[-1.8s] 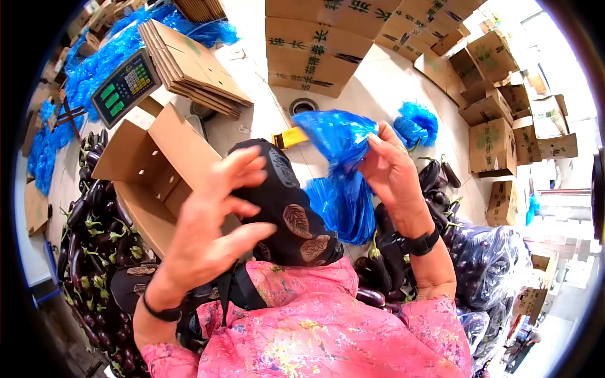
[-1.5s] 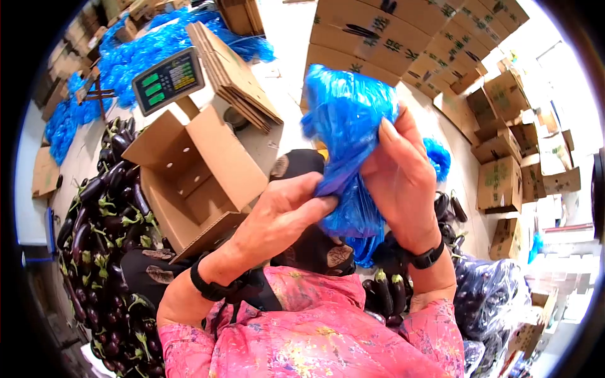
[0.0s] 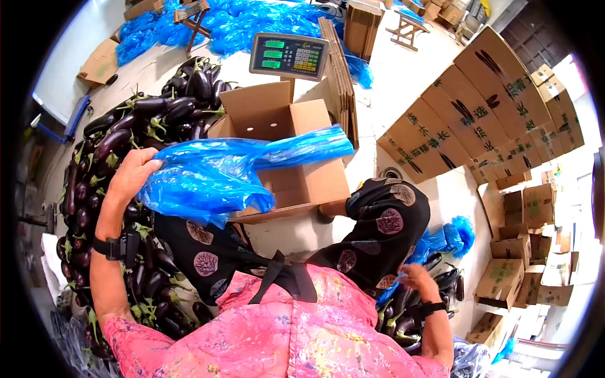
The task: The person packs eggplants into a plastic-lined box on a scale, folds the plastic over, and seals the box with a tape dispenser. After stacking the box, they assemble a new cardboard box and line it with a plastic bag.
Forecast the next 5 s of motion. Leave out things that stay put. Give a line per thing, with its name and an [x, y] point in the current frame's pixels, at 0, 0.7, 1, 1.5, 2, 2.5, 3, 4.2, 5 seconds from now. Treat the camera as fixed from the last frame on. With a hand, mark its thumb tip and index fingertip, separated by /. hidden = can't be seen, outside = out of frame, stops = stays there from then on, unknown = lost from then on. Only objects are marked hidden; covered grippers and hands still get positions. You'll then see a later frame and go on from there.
blue plastic bag: [222, 175] [244, 188] [260, 171] [300, 138] [283, 156] [264, 138] [244, 152] [319, 137] [319, 137]
left hand: [158, 161]/[159, 165] [218, 134]/[227, 128] [233, 119]/[238, 117] [265, 137]/[259, 119] [246, 119]/[249, 119] [222, 99]/[227, 105] [191, 124]/[187, 128] [278, 286]/[283, 279] [275, 298]/[280, 284]
right hand: [405, 275]/[405, 266] [265, 183]/[257, 174] [258, 166]/[255, 136] [279, 119]/[273, 118] [280, 140]/[273, 143] [268, 122]/[273, 124] [291, 112]/[280, 110] [338, 286]/[335, 280] [345, 305]/[333, 296]

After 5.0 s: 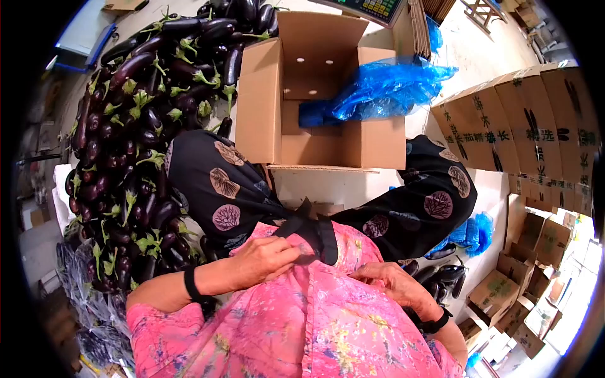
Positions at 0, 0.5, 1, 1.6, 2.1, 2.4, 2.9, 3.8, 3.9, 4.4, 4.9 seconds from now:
blue plastic bag: [380, 93] [380, 93] [380, 93] [380, 93] [380, 93] [380, 93] [393, 90] [309, 93] [299, 92] [294, 75] [312, 83]
left hand: [292, 265]/[301, 252] [317, 248]/[310, 244] [319, 250]/[310, 244] [298, 247]/[297, 242] [289, 259]/[311, 247] [307, 242]/[326, 227] [440, 77]/[421, 65] [265, 33]/[264, 42] [251, 32]/[250, 41] [229, 32]/[239, 36] [233, 41]/[238, 44]
right hand: [362, 289]/[353, 276] [348, 278]/[353, 270] [351, 278]/[351, 266] [339, 251]/[335, 242] [345, 254]/[343, 247] [419, 221]/[416, 207] [434, 100]/[432, 87] [374, 76]/[369, 67] [361, 64]/[358, 65] [327, 55]/[332, 56] [350, 9]/[349, 17]

